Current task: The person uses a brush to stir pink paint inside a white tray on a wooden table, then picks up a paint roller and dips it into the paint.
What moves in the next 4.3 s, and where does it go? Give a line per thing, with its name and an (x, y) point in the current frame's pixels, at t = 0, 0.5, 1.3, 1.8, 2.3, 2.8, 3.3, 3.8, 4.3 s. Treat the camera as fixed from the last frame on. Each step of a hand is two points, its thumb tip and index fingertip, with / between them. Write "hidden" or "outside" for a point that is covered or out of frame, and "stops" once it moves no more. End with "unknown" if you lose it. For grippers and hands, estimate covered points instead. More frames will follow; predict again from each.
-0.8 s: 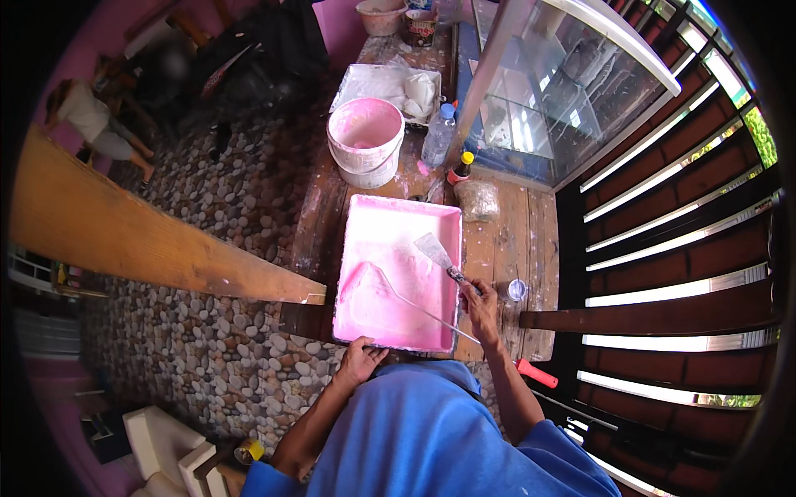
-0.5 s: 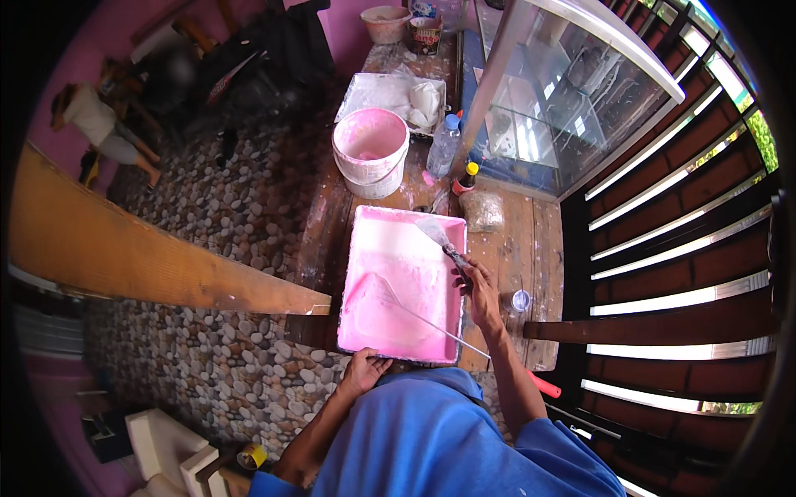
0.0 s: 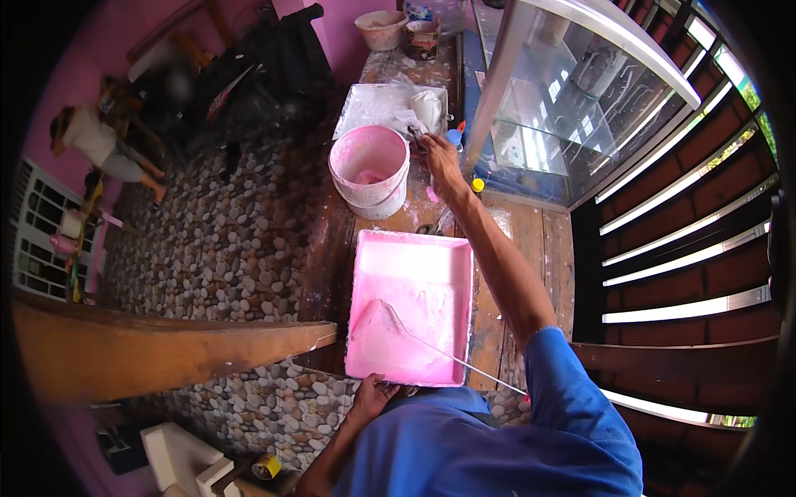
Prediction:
pink-coated paint tray: (410, 308) (410, 308) (410, 308) (418, 307) (426, 311) (427, 312) (445, 327) (450, 382) (383, 435)
long paint roller with red handle: (444, 354) (444, 354) (444, 354) (461, 362) (488, 356) (528, 381) (540, 395) (549, 418) (489, 442)
putty knife with dark handle: (413, 128) (431, 119) hidden hidden hidden hidden hidden hidden hidden
left hand: (380, 375)/(385, 374) (381, 371)/(391, 370) (344, 352)/(370, 348) (349, 343)/(368, 341) (369, 330)/(380, 329) (379, 311)/(390, 306) (394, 344)/(404, 334) (397, 415)/(404, 392) (345, 473)/(349, 450)
right hand: (421, 137)/(416, 135) (424, 125)/(426, 118) (516, 398)/(524, 369) (529, 407)/(535, 403) (515, 447)/(525, 450) (510, 467)/(517, 472) (533, 473)/(540, 476) (574, 471)/(583, 470) (560, 469)/(576, 466)

